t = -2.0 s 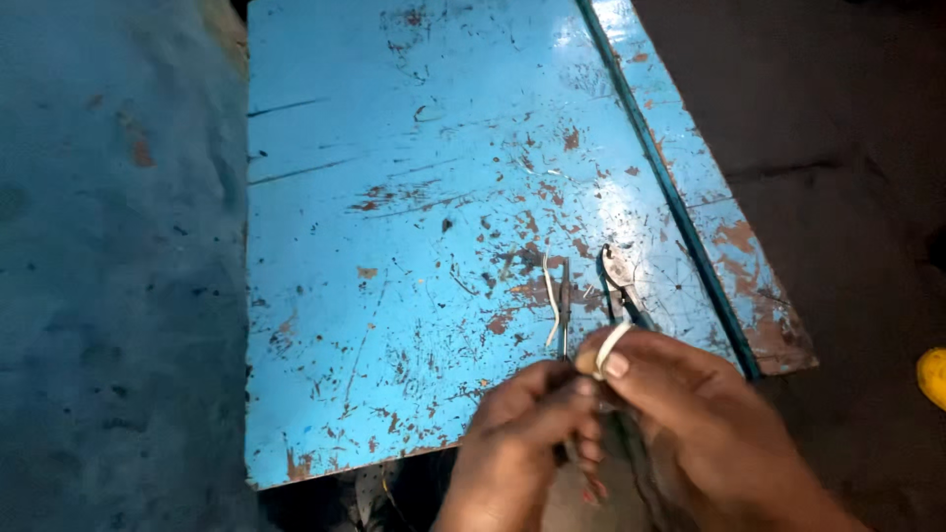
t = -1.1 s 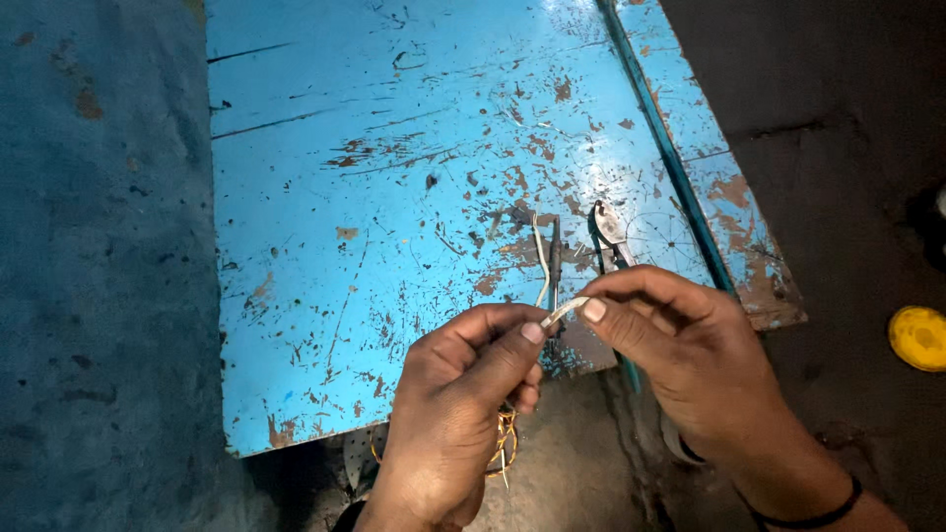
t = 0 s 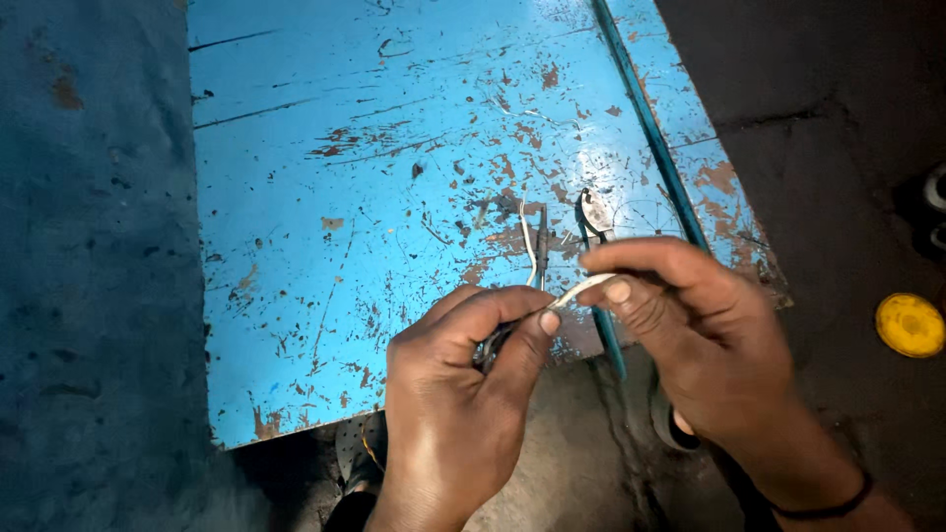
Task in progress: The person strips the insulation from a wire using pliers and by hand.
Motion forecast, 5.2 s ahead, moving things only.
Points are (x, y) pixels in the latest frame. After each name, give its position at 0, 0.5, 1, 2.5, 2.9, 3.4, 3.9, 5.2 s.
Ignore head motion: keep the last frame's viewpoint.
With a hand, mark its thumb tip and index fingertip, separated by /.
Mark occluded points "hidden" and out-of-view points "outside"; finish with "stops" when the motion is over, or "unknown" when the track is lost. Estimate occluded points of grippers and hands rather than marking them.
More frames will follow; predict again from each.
white insulated wire with red connector: (566, 296) (588, 319) (567, 300) (578, 311) (578, 312) (581, 300) (579, 300) (500, 251)
green-handled cutting pliers: (599, 233) (599, 233) (599, 233) (599, 233) (599, 233) (599, 233) (599, 233) (617, 283)
left hand: (552, 320)/(549, 307) (577, 343)/(588, 332) (553, 317)/(548, 314) (561, 321)/(573, 313) (558, 334)/(572, 316) (562, 317)/(573, 315) (566, 311)/(574, 324) (492, 284)/(509, 256)
right hand: (619, 294)/(595, 272) (625, 274)/(587, 307) (619, 303)/(595, 288) (616, 307)/(604, 285) (639, 290)/(619, 271) (628, 297)/(607, 272) (607, 303)/(590, 285) (617, 295)/(603, 331)

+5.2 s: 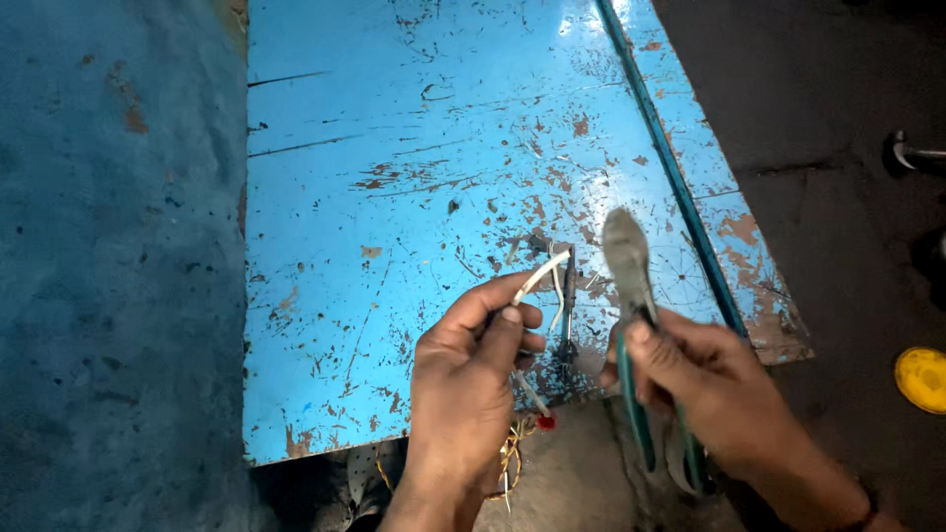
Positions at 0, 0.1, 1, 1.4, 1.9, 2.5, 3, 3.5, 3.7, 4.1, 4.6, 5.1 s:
white insulated wire with red connector: (529, 282) (531, 276) (561, 277) (556, 284) (554, 275) (555, 283) (545, 282) (540, 284) (534, 282) (536, 279) (545, 296) (557, 324)
green-handled cutting pliers: (640, 318) (625, 323) (588, 347) (589, 343) (591, 347) (578, 368) (568, 371) (561, 367) (558, 364) (564, 365) (584, 340) (604, 327)
left hand: (521, 313)/(537, 287) (518, 309)/(532, 286) (530, 312)/(521, 300) (530, 308)/(522, 300) (529, 294)/(537, 326) (516, 302)/(529, 336) (494, 295)/(500, 344) (498, 300)/(509, 331) (494, 297)/(501, 329) (496, 296)/(507, 328) (500, 301)/(484, 361) (518, 316)/(496, 376)
right hand: (638, 330)/(623, 364) (634, 346)/(604, 363) (572, 403)/(591, 408) (581, 401)/(616, 392) (576, 400)/(596, 398) (569, 422)/(561, 424) (554, 413)/(534, 397) (551, 414)/(537, 392) (548, 413)/(531, 388) (551, 412)/(549, 412) (579, 387)/(621, 385) (600, 373)/(645, 379)

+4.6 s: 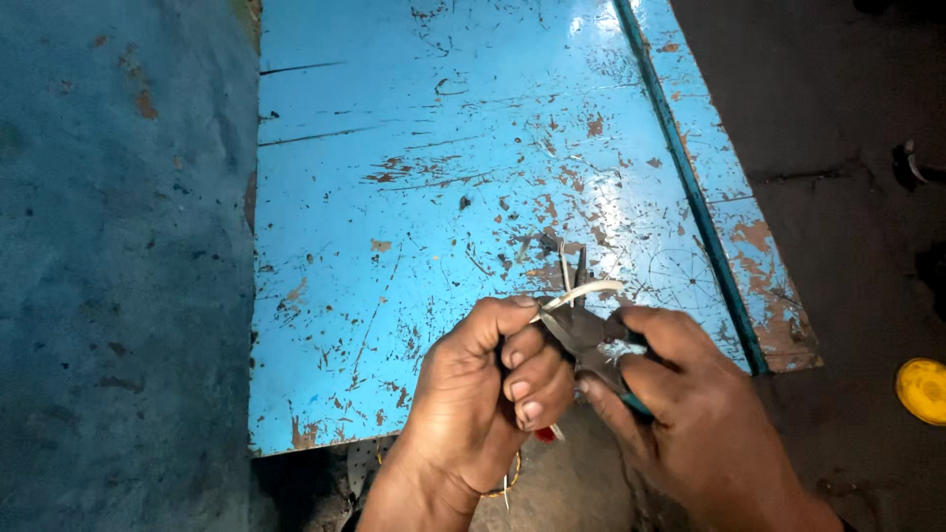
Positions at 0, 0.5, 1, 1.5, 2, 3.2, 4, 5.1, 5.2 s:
white insulated wire with red connector: (563, 299) (575, 327) (598, 332) (603, 325) (614, 321) (617, 319) (619, 309) (618, 301) (617, 299)
green-handled cutting pliers: (597, 344) (621, 332) (623, 337) (626, 342) (630, 347) (637, 342) (635, 336) stops
left hand: (517, 302)/(499, 362) (535, 317)/(511, 378) (556, 321)/(544, 372) (558, 321)/(548, 377) (585, 336)/(592, 356) (586, 346)/(599, 370) (587, 340)/(592, 335) (581, 339)/(578, 313) (582, 338)/(577, 312)
right hand: (591, 391)/(634, 390) (614, 378)/(661, 385) (618, 394)/(674, 410) (617, 390)/(662, 381) (616, 380)/(671, 389) (642, 387)/(684, 376) (648, 396)/(690, 383) stops

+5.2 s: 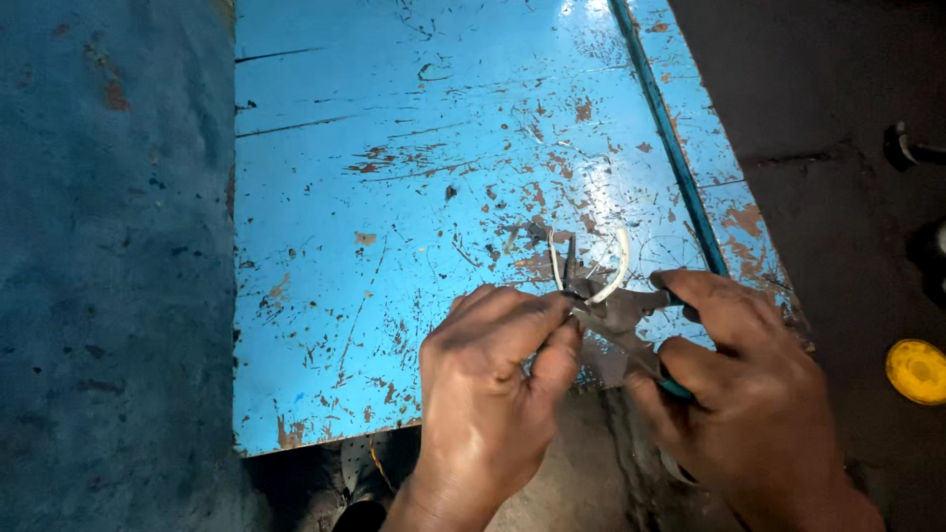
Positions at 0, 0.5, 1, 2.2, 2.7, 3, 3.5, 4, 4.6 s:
white insulated wire with red connector: (608, 291) (609, 291) (613, 301) (602, 348) (587, 329) (593, 279) (536, 275) (531, 260) (531, 254)
green-handled cutting pliers: (625, 325) (630, 325) (636, 332) (635, 356) (623, 376) (607, 360) (567, 344) (562, 329) (560, 323)
left hand: (572, 332)/(567, 305) (579, 332)/(575, 309) (576, 339)/(578, 349) (562, 344)/(549, 396) (557, 323)/(531, 383) (550, 288)/(521, 355) (509, 268)/(515, 303) (504, 253)/(507, 296) (500, 244)/(494, 296)
right hand: (640, 381)/(678, 375) (635, 383)/(674, 369) (634, 382)/(680, 372) (634, 374)/(686, 383) (608, 422)/(615, 429) (600, 406)/(610, 456) (559, 374)/(561, 407) (552, 354)/(557, 389) (545, 348)/(552, 377)

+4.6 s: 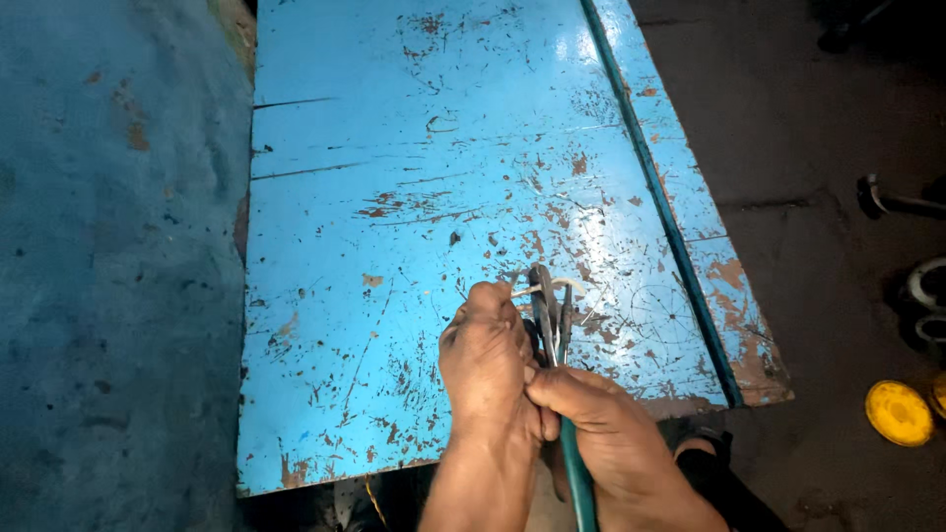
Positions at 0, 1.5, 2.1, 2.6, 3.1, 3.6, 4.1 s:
white insulated wire with red connector: (525, 291) (509, 266) (501, 285) (512, 298) (515, 298) (545, 278) (537, 272)
green-handled cutting pliers: (553, 356) (538, 325) (546, 346) (545, 355) (548, 357) (557, 354) (543, 368)
left hand: (497, 281)/(491, 330) (467, 260)/(473, 290) (465, 278)/(459, 327) (487, 292)/(491, 340) (488, 295)/(485, 342) (506, 289)/(516, 336) (496, 280)/(502, 338)
right hand: (539, 380)/(545, 408) (510, 332)/(519, 351) (537, 347)/(561, 413) (538, 376)/(579, 440) (536, 376)/(584, 439) (532, 378)/(546, 416) (521, 415)/(511, 405)

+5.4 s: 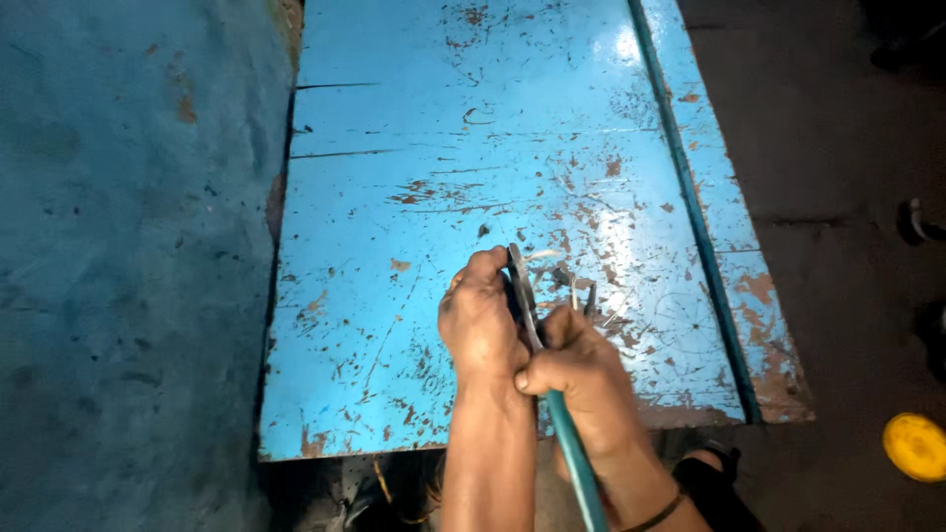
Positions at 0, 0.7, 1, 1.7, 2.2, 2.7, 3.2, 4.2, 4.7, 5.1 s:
white insulated wire with red connector: (535, 254) (571, 298) (569, 307) (543, 368) (507, 389) (541, 333) (553, 306) (534, 281) (541, 295) (512, 316)
green-handled cutting pliers: (535, 340) (564, 368) (565, 375) (531, 428) (496, 448) (558, 386) (572, 361) (559, 332) (569, 336) (571, 349)
left hand: (490, 251)/(492, 269) (541, 289)/(547, 338) (541, 297)/(543, 366) (505, 362)/(483, 422) (459, 379)/(464, 439) (513, 322)/(498, 369) (522, 292)/(508, 338) (496, 272)/(496, 301) (510, 291)/(507, 334) (491, 298)/(506, 334)
right hand: (529, 375)/(552, 364) (545, 393)/(527, 345) (556, 401)/(542, 362) (508, 469)/(489, 443) (478, 494)/(458, 462) (541, 421)/(525, 380) (550, 390)/(531, 342) (533, 350)/(529, 317) (553, 371)/(551, 338) (559, 365)/(551, 343)

